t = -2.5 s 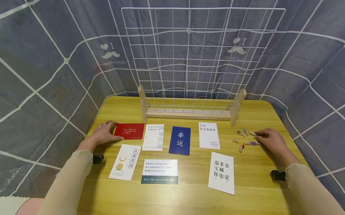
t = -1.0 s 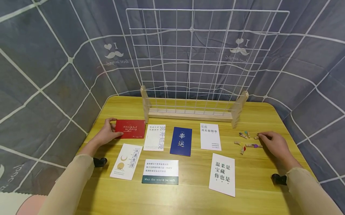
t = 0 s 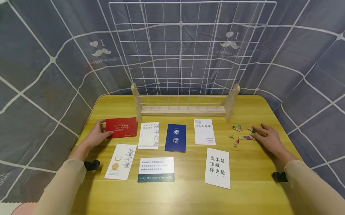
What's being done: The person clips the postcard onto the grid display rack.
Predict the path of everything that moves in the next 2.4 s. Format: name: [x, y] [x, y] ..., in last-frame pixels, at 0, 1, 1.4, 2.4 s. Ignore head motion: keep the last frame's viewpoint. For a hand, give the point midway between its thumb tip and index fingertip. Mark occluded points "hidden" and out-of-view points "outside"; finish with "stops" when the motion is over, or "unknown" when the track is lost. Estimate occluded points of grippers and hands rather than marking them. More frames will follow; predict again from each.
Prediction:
red postcard: [121, 127] [120, 119] [118, 113] [131, 63]
wooden clip with dark green heart: [252, 131] [251, 131] [251, 131] [227, 63]
left hand: [108, 125] [106, 121] [103, 115] [109, 61]
right hand: [253, 131] [253, 133] [254, 134] [231, 65]

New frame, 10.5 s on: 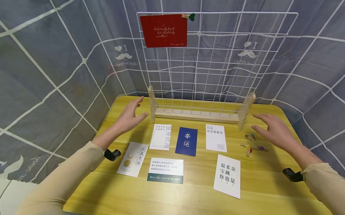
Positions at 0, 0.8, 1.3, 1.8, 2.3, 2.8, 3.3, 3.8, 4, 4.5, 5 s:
white postcard with gold moon: [133, 159] [133, 159] [134, 158] [134, 156] [135, 144] [135, 142] [135, 143] [135, 141] [136, 141] stops
wooden clip with teal heart: [253, 137] [253, 137] [254, 136] [253, 136] [260, 136] stops
left hand: [143, 105] [142, 131] [136, 147] [135, 151] [134, 140] [131, 137] [131, 138] [131, 136] [131, 135] stops
right hand: [251, 121] [259, 140] [255, 135] [253, 135] [258, 137] [261, 136] stops

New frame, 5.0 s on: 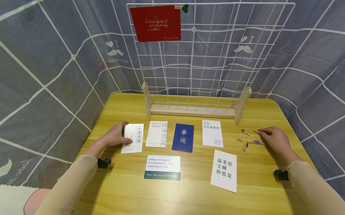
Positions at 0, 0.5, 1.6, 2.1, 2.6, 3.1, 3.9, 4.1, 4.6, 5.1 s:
white postcard with gold moon: [133, 138] [133, 137] [133, 136] [133, 136] [133, 136] [130, 132] [144, 108] [151, 105] [171, 95] [190, 80]
wooden clip with teal heart: [258, 132] [259, 131] [261, 133] [261, 133] [261, 133] [261, 134] [266, 127] [268, 121] [266, 94] [249, 60]
left hand: [128, 132] [128, 130] [128, 129] [127, 129] [127, 128] [124, 128] [135, 108] [140, 104] [160, 98] [176, 82]
right hand: [258, 132] [258, 131] [261, 132] [262, 132] [262, 133] [263, 133] [267, 129] [270, 123] [268, 95] [251, 64]

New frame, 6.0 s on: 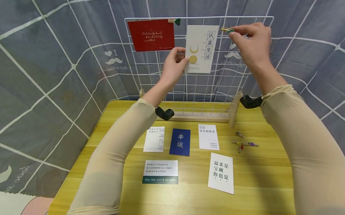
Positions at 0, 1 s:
white postcard with gold moon: [201, 49] [203, 42]
wooden clip with teal heart: [228, 30] [226, 23]
left hand: [186, 55] [188, 47]

